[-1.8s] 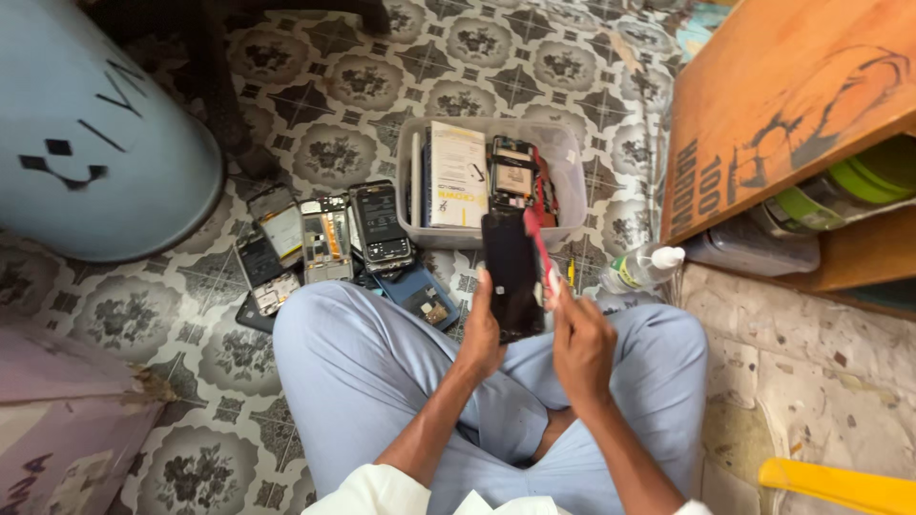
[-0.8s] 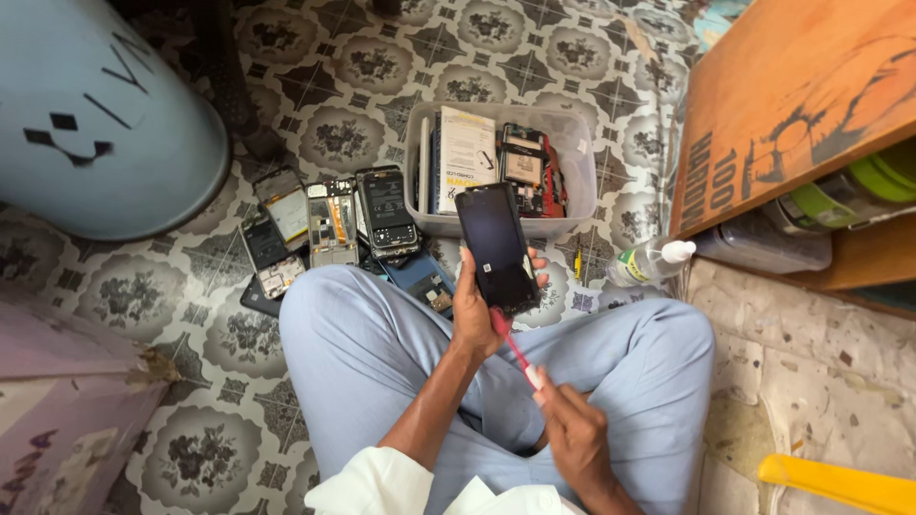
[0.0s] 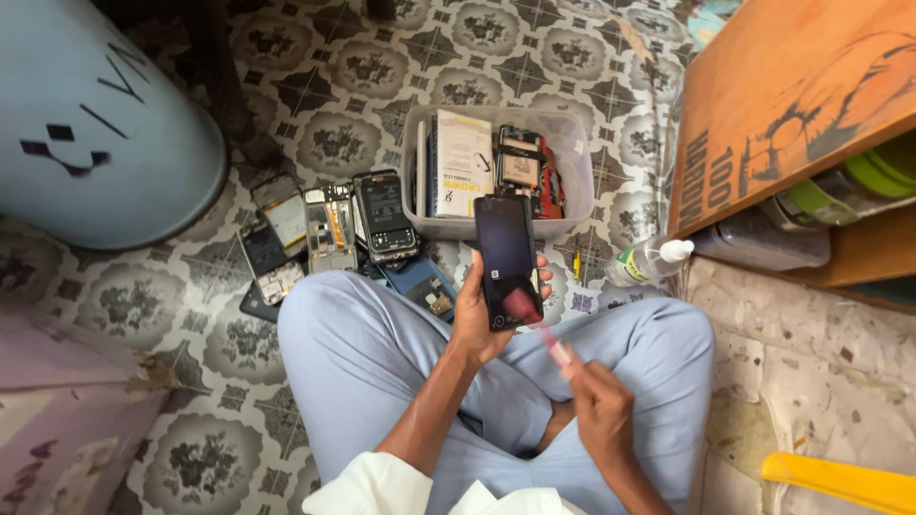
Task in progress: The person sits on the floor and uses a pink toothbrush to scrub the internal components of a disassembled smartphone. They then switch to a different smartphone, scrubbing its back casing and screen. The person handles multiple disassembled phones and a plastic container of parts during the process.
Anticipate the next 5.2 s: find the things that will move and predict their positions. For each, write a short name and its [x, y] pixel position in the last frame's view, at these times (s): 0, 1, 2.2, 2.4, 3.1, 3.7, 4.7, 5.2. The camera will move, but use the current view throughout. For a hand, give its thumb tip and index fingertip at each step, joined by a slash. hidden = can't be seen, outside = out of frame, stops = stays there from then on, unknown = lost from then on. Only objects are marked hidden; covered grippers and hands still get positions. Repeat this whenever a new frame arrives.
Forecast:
black smartphone: [508, 262] [545, 280] [506, 281] [519, 292] [485, 274] [483, 273] [489, 275] [506, 283]
pink toothbrush: [551, 340] [614, 291] [558, 328] [549, 272] [547, 348] [544, 353] [561, 339] [555, 315]
left hand: [473, 249]/[533, 250] [478, 251]/[545, 239] [459, 247]/[532, 243] [472, 253]/[539, 253] [425, 246]/[500, 230] [420, 247]/[498, 227] [432, 249]/[509, 232] [451, 252]/[525, 247]
right hand: [568, 385]/[555, 372] [580, 311]/[594, 305] [575, 367]/[577, 337] [570, 324]/[571, 292] [568, 403]/[554, 369] [572, 388]/[571, 359] [572, 388]/[571, 391] [561, 366]/[560, 368]

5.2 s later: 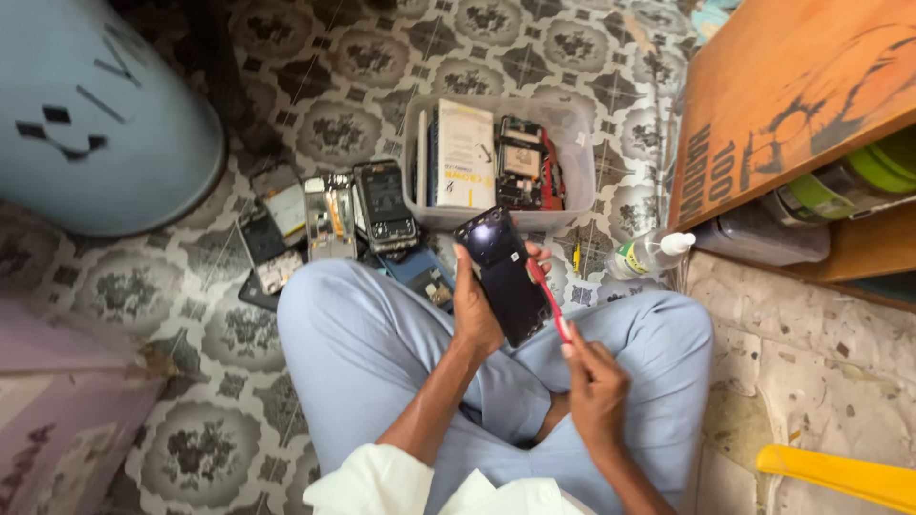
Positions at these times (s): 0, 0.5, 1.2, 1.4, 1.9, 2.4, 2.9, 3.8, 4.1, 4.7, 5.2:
black smartphone: [504, 276] [502, 278] [516, 286] [514, 286] [523, 297] [530, 306] [531, 316] [529, 309] [532, 313] [532, 307] [529, 315]
pink toothbrush: [554, 308] [546, 300] [551, 287] [543, 291] [541, 280] [591, 261] [582, 269] [594, 272] [586, 271] [554, 268] [534, 293]
left hand: [448, 246]/[523, 239] [449, 248]/[514, 231] [460, 248]/[531, 236] [466, 245]/[535, 240] [478, 245]/[532, 229] [498, 245]/[554, 239] [514, 250]/[569, 253] [515, 251]/[569, 262] [514, 253]/[568, 261] [501, 244]/[556, 240] [479, 240]/[556, 241]
right hand: [560, 358]/[560, 360] [555, 352]/[553, 327] [555, 337]/[554, 306] [555, 330]/[556, 299] [567, 320]/[557, 293] [613, 281]/[618, 260] [611, 286]/[616, 268] [616, 291]/[622, 273] [613, 292]/[617, 276] [576, 299]/[573, 276] [554, 331]/[550, 305]

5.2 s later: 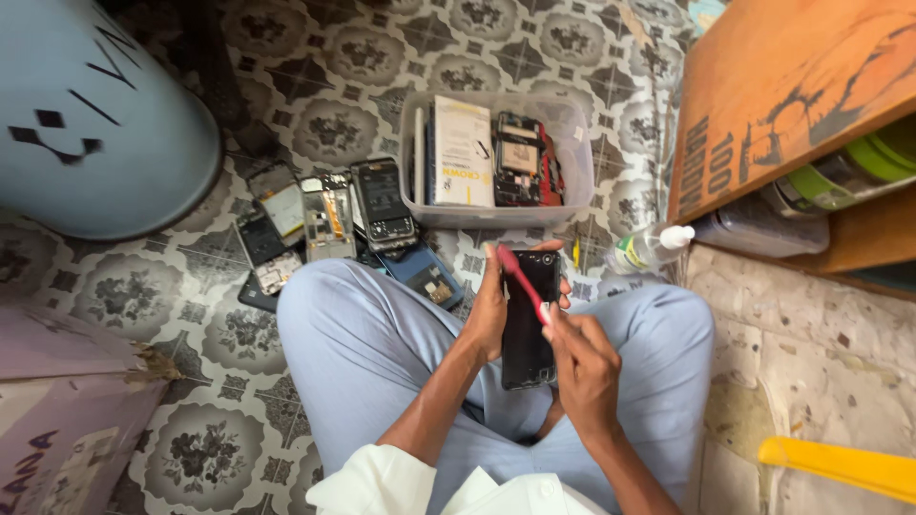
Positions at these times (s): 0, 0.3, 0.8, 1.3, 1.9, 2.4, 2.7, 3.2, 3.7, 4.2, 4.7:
black smartphone: [530, 318] [523, 310] [519, 306] [512, 299] [490, 286] [481, 281] [483, 278] [485, 278] [503, 286] [520, 307] [531, 319]
pink toothbrush: [534, 296] [525, 305] [529, 336] [527, 361] [550, 378] [555, 354] [534, 375] [568, 347] [561, 322] [548, 276] [562, 289]
left hand: [479, 243]/[555, 243] [464, 242]/[547, 237] [470, 234]/[540, 229] [459, 231]/[526, 221] [420, 235]/[480, 207] [401, 241]/[456, 206] [399, 243]/[456, 204] [407, 244]/[458, 208] [433, 240]/[488, 209] [463, 247]/[522, 229] [482, 251]/[538, 244]
right hand: [554, 334]/[550, 308] [548, 339]/[543, 313] [558, 367]/[550, 340] [557, 392]/[551, 366] [563, 412]/[563, 393] [568, 399]/[563, 380] [562, 401]/[564, 377] [587, 380]/[589, 358] [578, 356]/[582, 334] [567, 312]/[572, 293] [580, 325]/[576, 312]

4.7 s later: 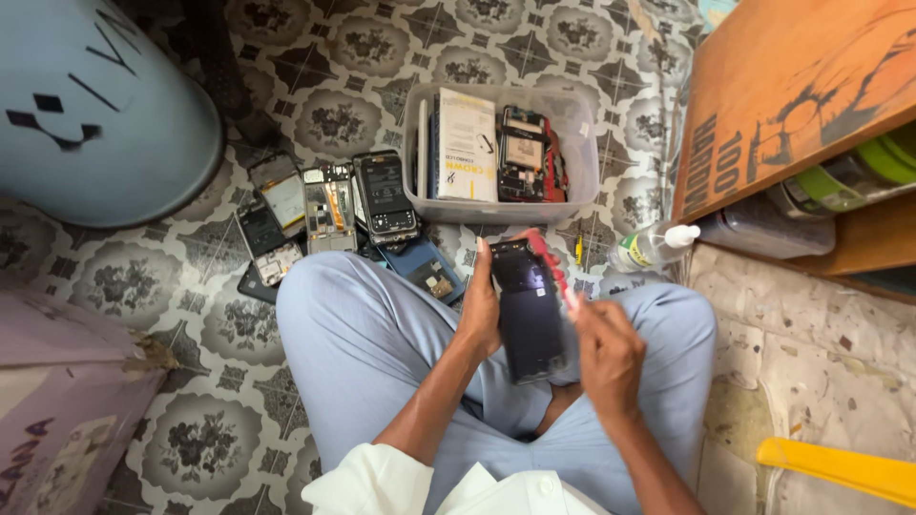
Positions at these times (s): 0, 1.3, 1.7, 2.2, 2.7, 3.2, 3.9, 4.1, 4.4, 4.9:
black smartphone: [528, 309] [510, 291] [488, 279] [478, 274] [480, 277] [486, 277] [486, 279] [485, 275] [482, 277] [507, 287]
pink toothbrush: [560, 279] [533, 346] [563, 346] [561, 339] [558, 334] [558, 329] [558, 327] [543, 342] [556, 323] [540, 299]
left hand: [479, 239]/[536, 233] [451, 230]/[512, 217] [424, 226]/[482, 199] [407, 228]/[465, 197] [404, 231]/[461, 199] [413, 232]/[469, 200] [415, 232]/[471, 200] [410, 232]/[467, 198] [410, 233]/[465, 199] [441, 237]/[498, 209]
right hand: [577, 315]/[573, 301] [563, 380]/[559, 366] [577, 383]/[576, 369] [578, 384]/[576, 382] [574, 382]/[572, 380] [572, 373]/[571, 374] [569, 366]/[572, 361] [568, 366]/[569, 355] [572, 368]/[568, 363] [559, 336]/[561, 338]

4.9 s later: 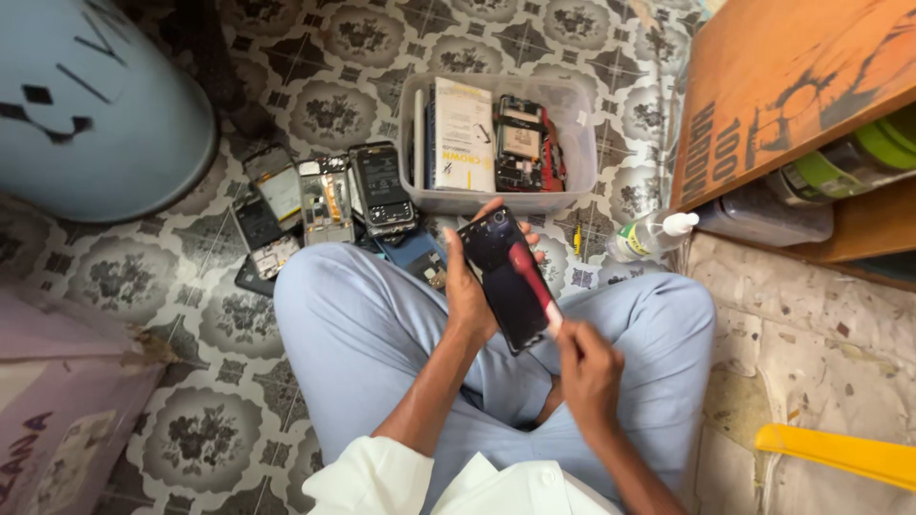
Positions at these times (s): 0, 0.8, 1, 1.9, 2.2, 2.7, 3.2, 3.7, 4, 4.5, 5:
black smartphone: [508, 279] [523, 293] [514, 284] [520, 313] [516, 311] [531, 325] [524, 314] [509, 299] [496, 278] [473, 273] [497, 286]
pink toothbrush: [541, 292] [549, 255] [531, 277] [568, 273] [573, 273] [548, 271] [526, 279] [514, 323] [507, 346] [550, 332] [535, 295]
left hand: [441, 230]/[498, 202] [461, 234]/[516, 213] [459, 230]/[519, 210] [479, 230]/[563, 253] [480, 229]/[560, 251] [508, 248]/[574, 278] [465, 226]/[548, 232] [444, 220]/[530, 217] [430, 210]/[492, 200] [398, 218]/[451, 196] [435, 223]/[490, 209]
right hand: [560, 328]/[563, 331] [569, 291]/[573, 289] [557, 310]/[558, 310] [595, 288]/[602, 276] [595, 289]/[603, 278] [572, 295]/[578, 286] [541, 326]/[542, 292] [539, 362]/[534, 323] [528, 392]/[525, 353] [567, 388]/[558, 370] [558, 339]/[554, 307]

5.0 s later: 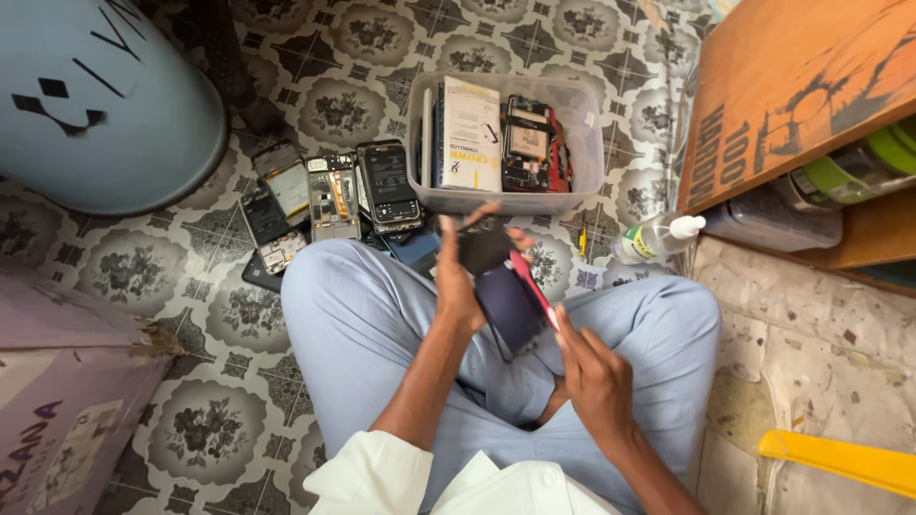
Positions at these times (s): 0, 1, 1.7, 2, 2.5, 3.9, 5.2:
black smartphone: [501, 285] [492, 266] [493, 278] [495, 278] [520, 298] [483, 270] [478, 265]
pink toothbrush: [540, 295] [539, 370] [541, 341] [522, 355] [548, 271] [524, 374] [533, 340]
left hand: [441, 221]/[496, 207] [416, 212]/[471, 192] [409, 222]/[478, 200] [412, 219]/[479, 199] [460, 223]/[525, 213] [411, 208]/[477, 193] [393, 215]/[462, 188]
right hand: [561, 339]/[558, 307] [571, 402]/[566, 370] [567, 385]/[556, 356] [564, 382]/[555, 364] [575, 315]/[570, 281] [550, 411]/[544, 377] [559, 375]/[556, 340]

